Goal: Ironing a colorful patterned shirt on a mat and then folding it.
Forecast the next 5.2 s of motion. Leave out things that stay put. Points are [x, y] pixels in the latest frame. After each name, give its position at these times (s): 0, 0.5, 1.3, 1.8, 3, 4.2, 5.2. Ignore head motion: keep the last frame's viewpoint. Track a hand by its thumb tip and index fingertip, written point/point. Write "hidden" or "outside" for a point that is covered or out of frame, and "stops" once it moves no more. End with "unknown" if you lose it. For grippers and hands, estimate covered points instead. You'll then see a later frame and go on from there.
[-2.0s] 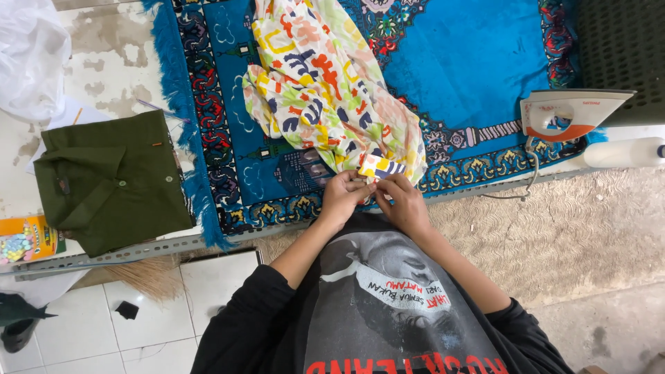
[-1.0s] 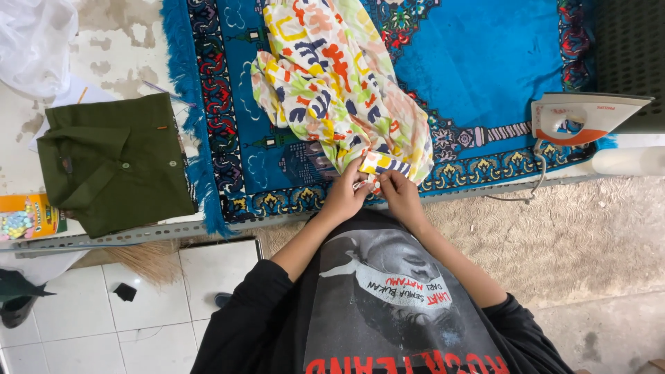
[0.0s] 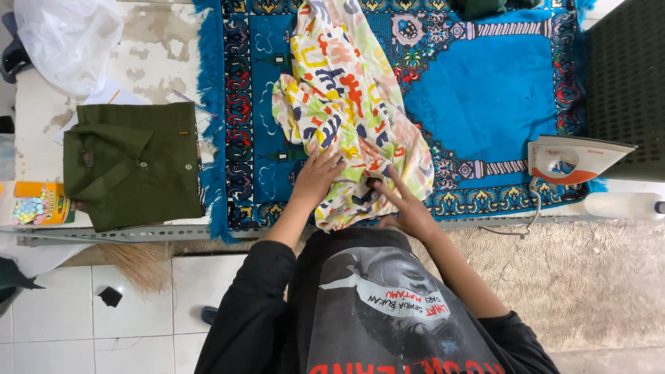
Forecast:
colorful patterned shirt: [349, 119] [333, 116] [332, 132] [336, 129] [349, 135] [348, 140] [351, 135]
left hand: [329, 175]/[346, 162] [215, 175]/[220, 167] [284, 213]/[278, 215] [331, 173]/[336, 165] [361, 187]/[365, 175] [388, 192]/[390, 186] [325, 169]/[325, 162]
right hand: [374, 227]/[373, 182] [453, 171]/[444, 169] [443, 206]/[448, 206] [429, 166]/[436, 164] [404, 169]/[404, 156] [465, 231]/[467, 221] [490, 77]/[542, 48]

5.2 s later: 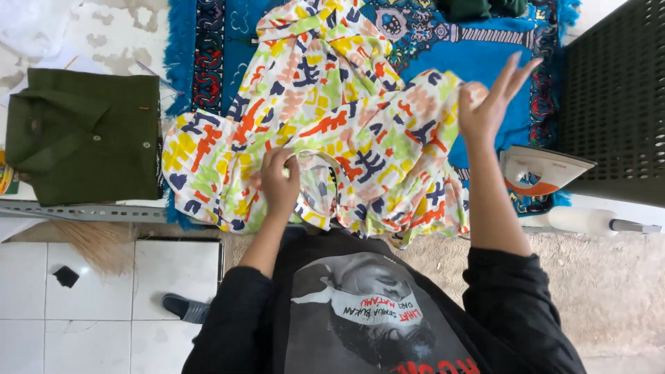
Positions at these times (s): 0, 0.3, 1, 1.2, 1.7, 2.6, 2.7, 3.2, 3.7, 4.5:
colorful patterned shirt: [322, 125] [319, 132] [338, 120] [346, 114] [354, 109] [317, 126] [320, 128] [319, 122] [322, 114] [321, 121]
left hand: [293, 158]/[293, 151] [251, 208]/[250, 194] [254, 185]/[242, 177] [270, 190]/[255, 167] [245, 154]/[231, 128] [227, 205]/[224, 187] [292, 200]/[291, 192] [300, 181]/[302, 178] [247, 164]/[246, 160] [229, 182]/[228, 179]
right hand: [468, 80]/[519, 53] [375, 175]/[369, 163] [484, 90]/[484, 94] [474, 112]/[467, 123] [429, 168]/[447, 160] [410, 205]/[425, 187] [423, 183]/[425, 169] [421, 156]/[419, 153] [401, 167]/[399, 163] [414, 178]/[416, 181]

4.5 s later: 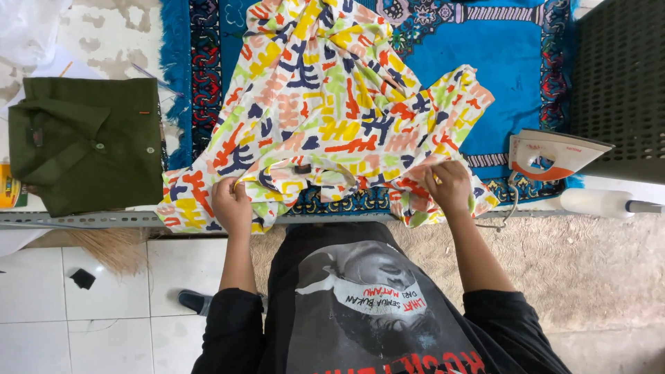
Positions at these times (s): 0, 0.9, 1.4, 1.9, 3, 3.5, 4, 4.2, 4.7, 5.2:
colorful patterned shirt: [327, 116] [326, 125] [369, 142] [448, 177] [313, 111] [313, 109] [312, 119] [311, 121] [330, 106] [307, 123]
left hand: [239, 185]/[237, 182] [306, 200]/[307, 198] [355, 215]/[363, 210] [372, 219]/[387, 214] [231, 211]/[227, 207] [218, 214]/[228, 219] [214, 237]/[217, 245] [212, 245]/[198, 240] [271, 127]/[256, 129] [169, 120]/[164, 121]
right hand: [426, 169]/[428, 172] [509, 179]/[506, 175] [545, 282]/[554, 284] [614, 205]/[622, 225] [407, 200]/[413, 203] [406, 169]/[418, 157] [476, 142]/[470, 137] [456, 172]/[443, 170] [396, 181]/[401, 181] [429, 198]/[438, 196]

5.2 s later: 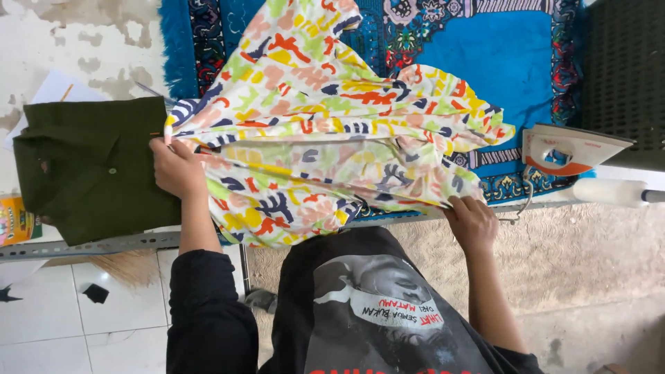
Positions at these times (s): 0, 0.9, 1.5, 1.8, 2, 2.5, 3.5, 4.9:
colorful patterned shirt: [317, 135] [319, 127] [318, 130] [326, 130] [331, 131] [339, 143] [341, 145] [325, 144]
left hand: [174, 141]/[169, 143] [154, 148]/[155, 153] [157, 149]/[158, 152] [164, 148]/[166, 152] [175, 154]/[178, 158] [226, 158]/[228, 162] [223, 185]/[213, 179] [272, 195]/[274, 194]
right hand: [443, 203]/[452, 200] [446, 144]/[446, 138] [467, 132]/[466, 118] [518, 179]/[513, 154] [525, 210]/[519, 196] [507, 173]/[502, 168] [445, 182]/[448, 178] [278, 194]/[275, 188]

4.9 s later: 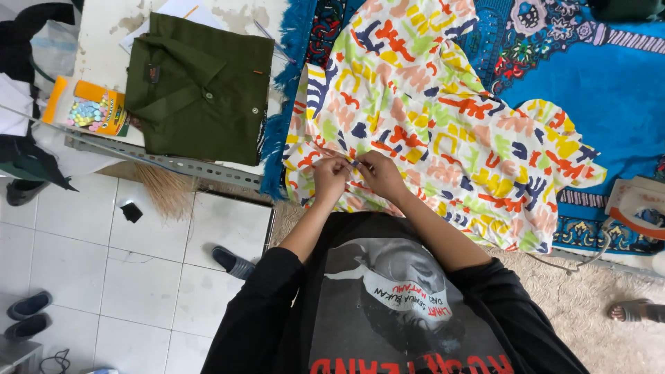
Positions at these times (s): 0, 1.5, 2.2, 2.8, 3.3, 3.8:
left hand: [349, 165]/[351, 165] [355, 167]/[357, 168] [355, 164]/[349, 161] [342, 163]/[337, 161] [384, 193]/[375, 191] [387, 185]/[375, 193]
right hand: [358, 165]/[356, 159] [358, 172]/[359, 167] [360, 164]/[360, 163] [379, 186]/[379, 178] [387, 176]/[386, 177] [389, 176]/[389, 174]

